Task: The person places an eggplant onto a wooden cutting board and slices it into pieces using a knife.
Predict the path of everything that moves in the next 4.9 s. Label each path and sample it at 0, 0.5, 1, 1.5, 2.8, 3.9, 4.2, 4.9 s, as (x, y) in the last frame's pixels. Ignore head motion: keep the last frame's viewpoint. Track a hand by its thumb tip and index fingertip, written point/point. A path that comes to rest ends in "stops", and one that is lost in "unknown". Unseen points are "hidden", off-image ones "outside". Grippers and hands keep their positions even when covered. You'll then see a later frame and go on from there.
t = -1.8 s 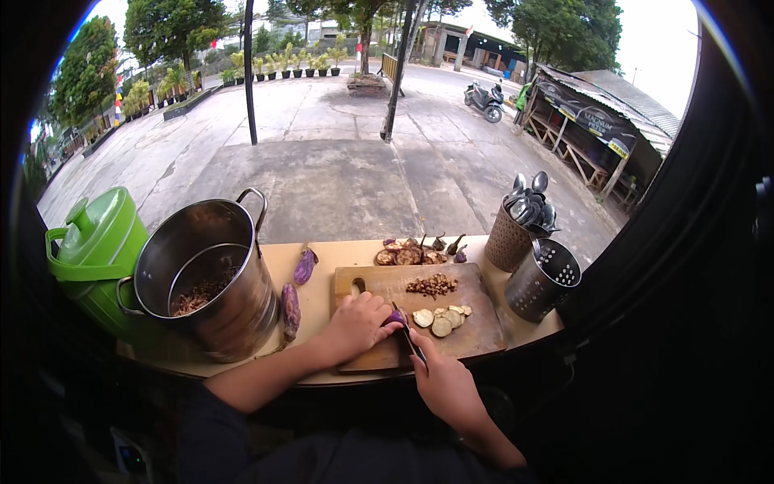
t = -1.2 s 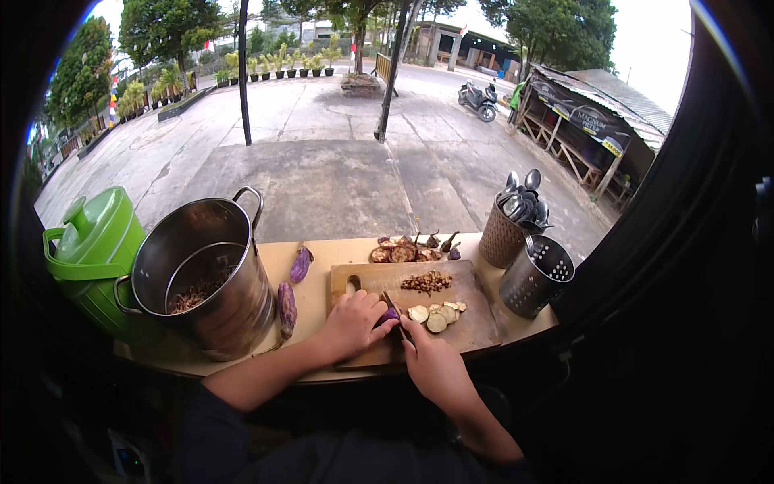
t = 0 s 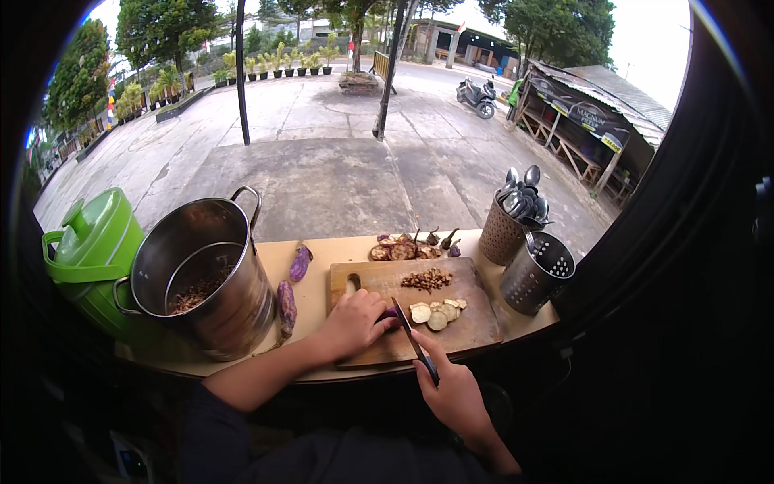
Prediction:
black-handled knife: (411, 338) (408, 337) (407, 328) (397, 308) (403, 323) (403, 330) (404, 332) (414, 333)
right hand: (417, 366)/(417, 334) (417, 371)/(414, 336) (412, 360)/(412, 328) (400, 334)/(401, 306) (406, 355)/(408, 324) (406, 347)/(408, 331) (407, 351)/(410, 332) (417, 354)/(417, 327)

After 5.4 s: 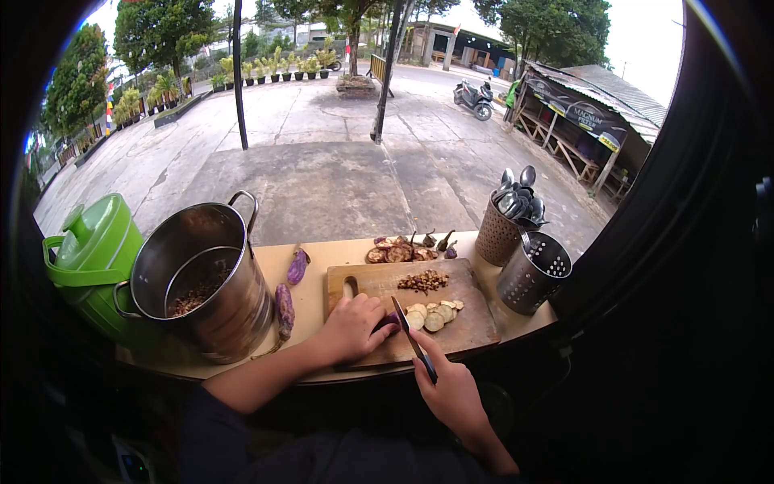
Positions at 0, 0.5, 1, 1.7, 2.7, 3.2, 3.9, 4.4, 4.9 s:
black-handled knife: (410, 336) (407, 340) (397, 315) (404, 333) (392, 314) (391, 307) (401, 328) stops
right hand: (415, 365)/(416, 333) (411, 368)/(412, 332) (401, 342)/(401, 310) (408, 364)/(409, 331) (398, 341)/(399, 312) (396, 334)/(397, 305) (406, 357)/(407, 326) (403, 360)/(405, 330) (401, 353)/(402, 326)

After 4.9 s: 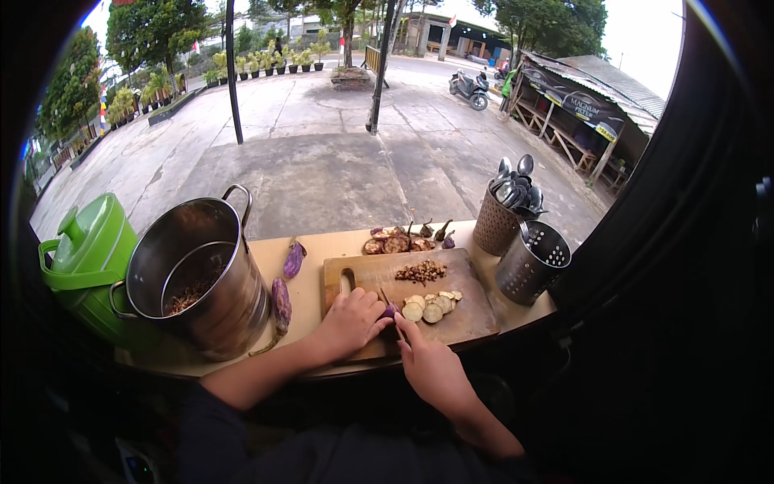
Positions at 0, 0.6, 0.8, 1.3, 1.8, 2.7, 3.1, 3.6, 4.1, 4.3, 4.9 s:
black-handled knife: (395, 319) (400, 330) (398, 325) (408, 337) (419, 335) (407, 343) (401, 333) (400, 340) (400, 336) (397, 328) (397, 326)
left hand: (387, 326)/(380, 314) (390, 324)/(379, 313) (391, 326)/(382, 315) (389, 323)/(394, 304) (391, 320)/(384, 293) (390, 323)/(384, 308) stops
right hand: (399, 346)/(400, 319) (407, 354)/(407, 328) (403, 348)/(404, 323) (410, 353)/(413, 330) (421, 362)/(422, 331) (411, 369)/(414, 339) (403, 361)/(408, 330) (400, 369)/(406, 338) (399, 368)/(404, 335) (396, 359)/(402, 327) (396, 359)/(400, 328)

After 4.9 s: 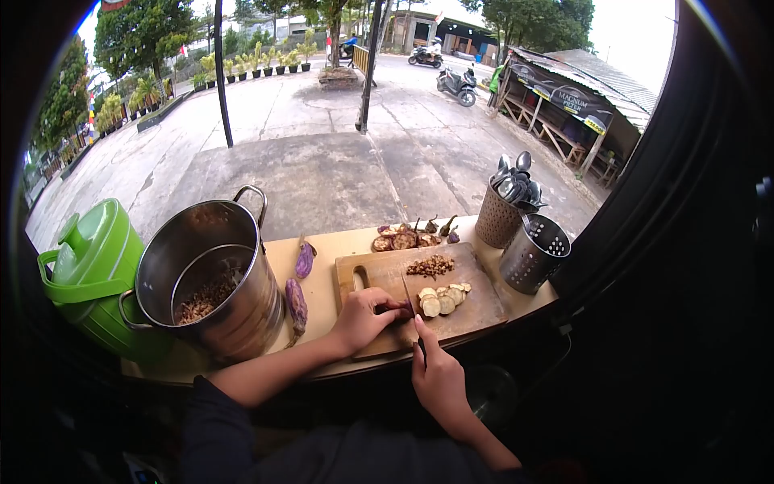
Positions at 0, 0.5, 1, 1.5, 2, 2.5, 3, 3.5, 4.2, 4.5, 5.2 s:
black-handled knife: (415, 318) (415, 317) (416, 316) (420, 325) (408, 294) (418, 325) (416, 323) (413, 315) (417, 317) (418, 322) (409, 302)
right hand: (415, 350)/(418, 320) (415, 349)/(419, 318) (416, 350)/(421, 317) (422, 356)/(426, 328) (413, 321)/(415, 297) (422, 354)/(423, 327) (417, 351)/(420, 323) (419, 339)/(421, 316) (421, 345)/(424, 318) (420, 350)/(423, 321) (411, 334)/(416, 302)

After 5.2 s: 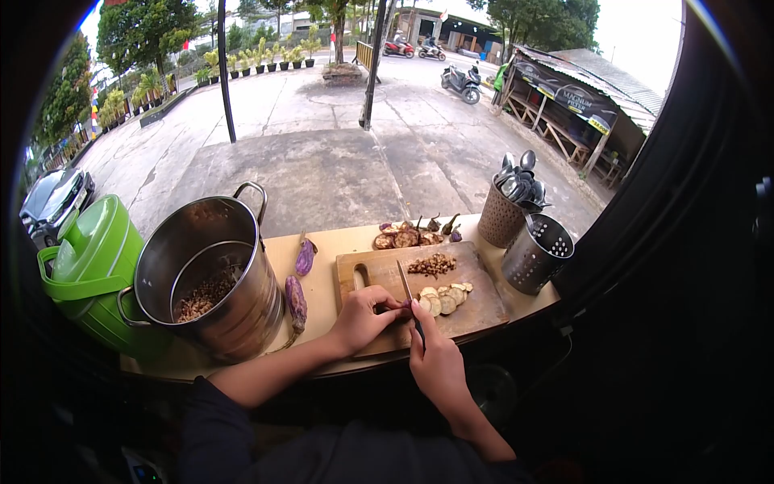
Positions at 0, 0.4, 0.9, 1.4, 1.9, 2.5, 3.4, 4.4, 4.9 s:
black-handled knife: (410, 301) (410, 306) (415, 319) (412, 314) (407, 300) (414, 320) (411, 305) (414, 320) (409, 309)
right hand: (411, 334)/(416, 302) (412, 340)/(416, 307) (413, 352)/(419, 318) (412, 349)/(417, 318) (412, 333)/(414, 304) (413, 352)/(420, 319) (413, 338)/(417, 310) (416, 354)/(420, 324) (412, 338)/(416, 306)

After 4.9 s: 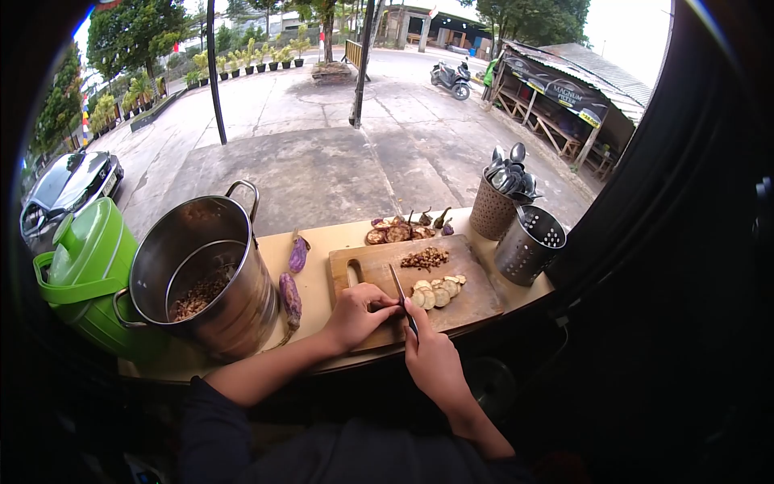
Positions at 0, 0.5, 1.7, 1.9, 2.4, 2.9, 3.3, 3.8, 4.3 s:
black-handled knife: (403, 302) (405, 310) (404, 308) (408, 315) (419, 310) (420, 310) (420, 306) (407, 319) (398, 303)
right hand: (407, 331)/(410, 299) (412, 338)/(414, 309) (415, 338)/(415, 319) (418, 345)/(418, 325) (428, 329)/(430, 311) (429, 331)/(433, 312) (429, 332)/(431, 311) (418, 348)/(418, 325) (405, 327)/(405, 305)

